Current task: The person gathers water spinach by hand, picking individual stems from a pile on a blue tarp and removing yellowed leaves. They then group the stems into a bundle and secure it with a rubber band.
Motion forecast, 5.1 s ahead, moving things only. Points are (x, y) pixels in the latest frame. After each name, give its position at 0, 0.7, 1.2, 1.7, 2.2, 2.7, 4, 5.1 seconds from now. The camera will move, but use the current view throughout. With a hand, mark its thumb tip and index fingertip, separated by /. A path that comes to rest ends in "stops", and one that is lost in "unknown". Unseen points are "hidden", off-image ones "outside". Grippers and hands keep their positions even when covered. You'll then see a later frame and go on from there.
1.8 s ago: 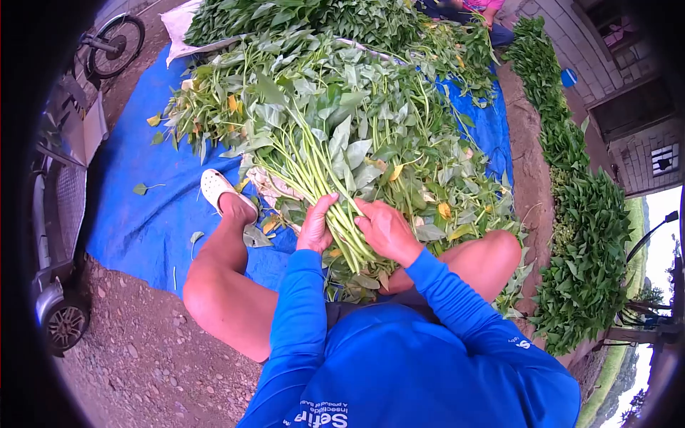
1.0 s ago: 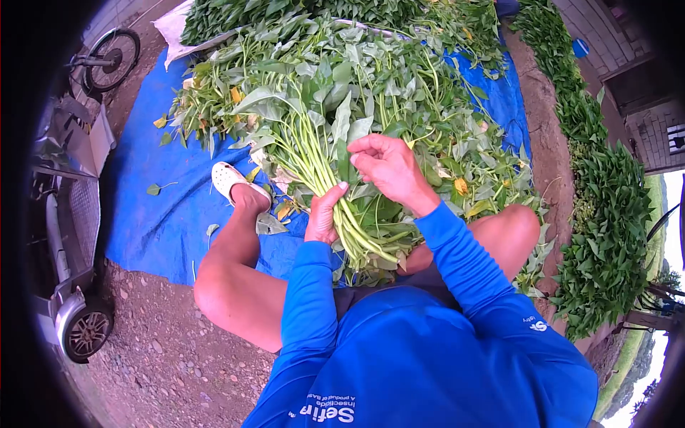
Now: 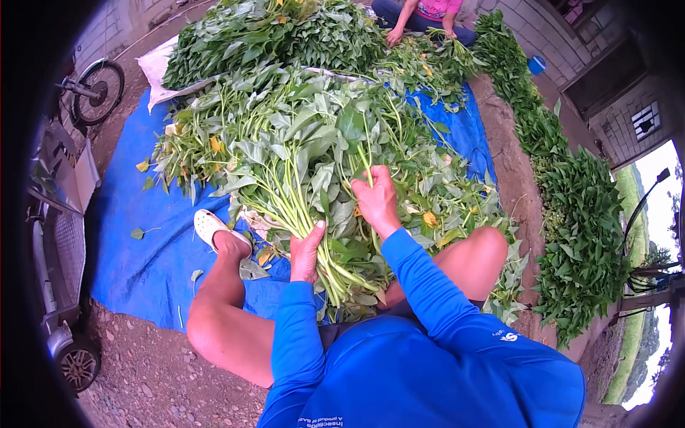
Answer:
bundle of water spinach: (293, 195) (293, 199) (290, 204) (288, 178) (228, 139) (237, 165) (285, 149) (314, 174)
single water spinach stem: (368, 171) (349, 169) hidden hidden hidden hidden hidden hidden
single water spinach stem: hidden hidden hidden hidden hidden (355, 163) (409, 110) hidden
left hand: (321, 224)/(315, 218) (327, 223)/(313, 214) (318, 226)/(308, 216) (302, 217)/(292, 198) (255, 176)/(252, 171) (268, 196)/(259, 186) (317, 185)/(306, 174) (339, 208)/(319, 189)
right hand: (356, 179)/(366, 176) (347, 182)/(352, 175) (339, 178)/(336, 173) (383, 284)/(387, 279) (450, 225)/(452, 208) (345, 183)/(346, 184) (413, 161)/(416, 147) (410, 243)/(418, 226)

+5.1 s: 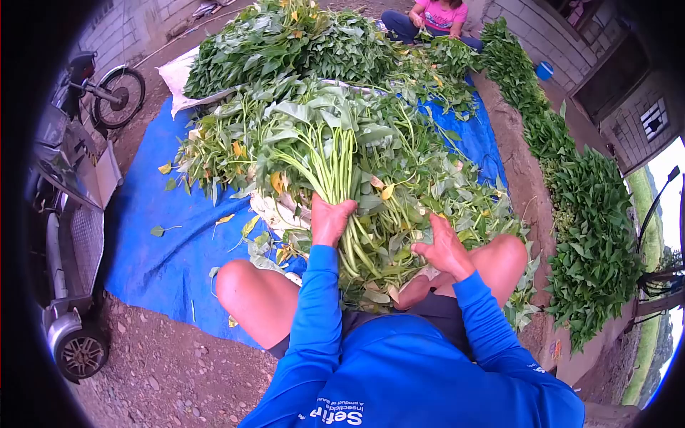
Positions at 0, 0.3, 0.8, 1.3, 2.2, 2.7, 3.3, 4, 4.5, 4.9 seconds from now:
bundle of water spinach: (330, 171) (386, 114) (388, 131) (414, 92) (458, 260) (422, 262) (421, 281) (436, 274) (441, 278) (444, 287)
left hand: (352, 201)/(334, 185) (334, 145)/(340, 114) (346, 129)/(341, 121) (380, 97)/(368, 84) (398, 258)/(412, 243) (397, 301)/(401, 273) (349, 287)/(338, 264) (374, 295)/(377, 283) (375, 257)/(369, 246) (382, 260)/(376, 257)
right hand: (419, 236)/(426, 220) (446, 202)/(455, 172) (421, 232)/(432, 186) (418, 192)/(412, 181) (431, 245)/(434, 239) (416, 292)/(416, 268) (426, 317)/(420, 299) (402, 303)/(388, 278) (408, 295)/(401, 281) (414, 302)/(410, 295)

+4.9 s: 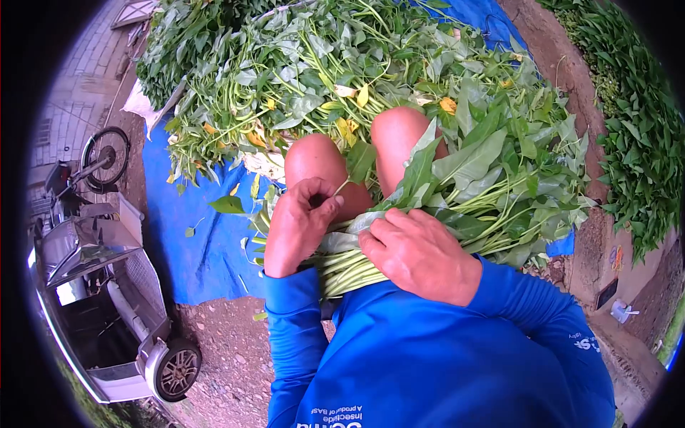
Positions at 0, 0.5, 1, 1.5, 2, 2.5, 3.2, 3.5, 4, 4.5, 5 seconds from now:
bundle of water spinach: (433, 219) (438, 226) (430, 225) (433, 229) (443, 226) (450, 203) (423, 207) (419, 214) (422, 210) (428, 209) (411, 218)
left hand: (341, 202)/(333, 201) (387, 170)/(395, 194) (401, 213)/(396, 234) (414, 215)/(390, 234) (419, 220)/(413, 233) (400, 203)/(401, 208) (385, 184)/(385, 162) (390, 195)/(393, 154) (372, 200)/(392, 154) (376, 221)/(402, 174) (361, 234)/(354, 188)
right hand: (382, 255)/(378, 246) (371, 243)/(375, 234) (415, 258)/(402, 223) (429, 283)/(418, 243) (431, 279)/(427, 244) (420, 246)/(412, 222) (432, 252)/(416, 221) (437, 273)/(438, 265) (434, 222)/(442, 204) (361, 186)/(353, 112) (411, 220)/(378, 167)

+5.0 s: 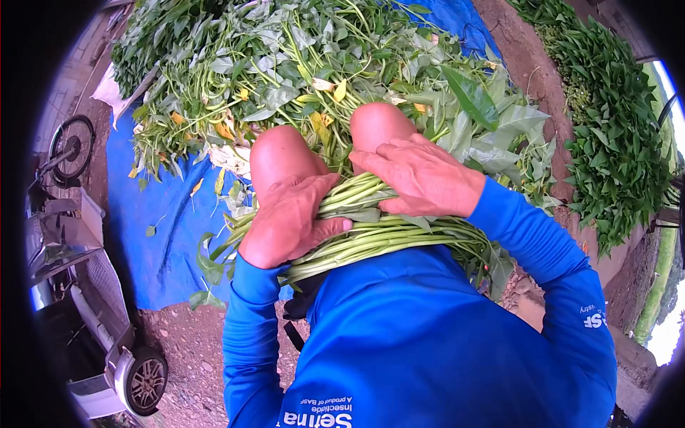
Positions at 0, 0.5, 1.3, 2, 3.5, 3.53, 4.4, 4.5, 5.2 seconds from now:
bundle of water spinach: (396, 209) (395, 214) (420, 210) (426, 200) (439, 220) (437, 220) (384, 227) (389, 223) (404, 201)
left hand: (346, 225)/(339, 178) (325, 233)/(319, 192) (368, 217)/(362, 189) (359, 218)/(362, 190) (381, 255)/(384, 209) (383, 255)/(384, 210) (291, 282)/(289, 238) (283, 278)/(283, 230) (282, 241)/(277, 187)
right hand: (395, 212)/(363, 158) (369, 215)/(357, 188) (404, 203)/(388, 175) (532, 161)/(517, 122) (579, 162)/(594, 132) (564, 165)/(576, 130) (323, 282)/(301, 229) (322, 276)/(301, 223) (328, 220)/(315, 166)

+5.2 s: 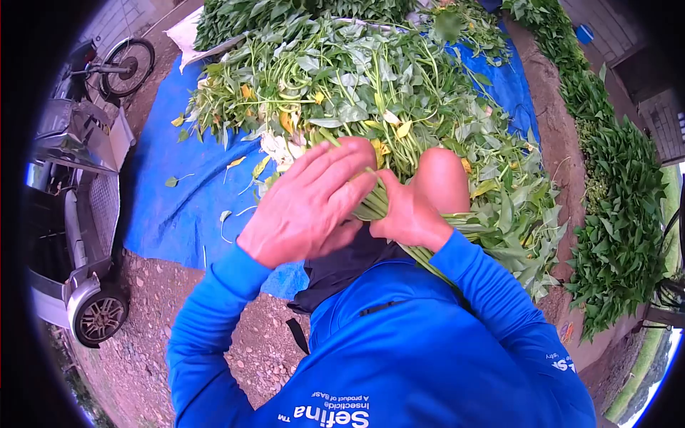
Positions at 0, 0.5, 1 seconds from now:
bundle of water spinach: (444, 230) (485, 167) (377, 263)
yellow rubber band: (370, 171) (433, 98) hidden
left hand: (349, 222)/(376, 173) (459, 87)/(400, 38) (434, 268)/(454, 230)
right hand: (378, 226)/(381, 178) (411, 117)/(441, 29) (426, 310)/(434, 235)

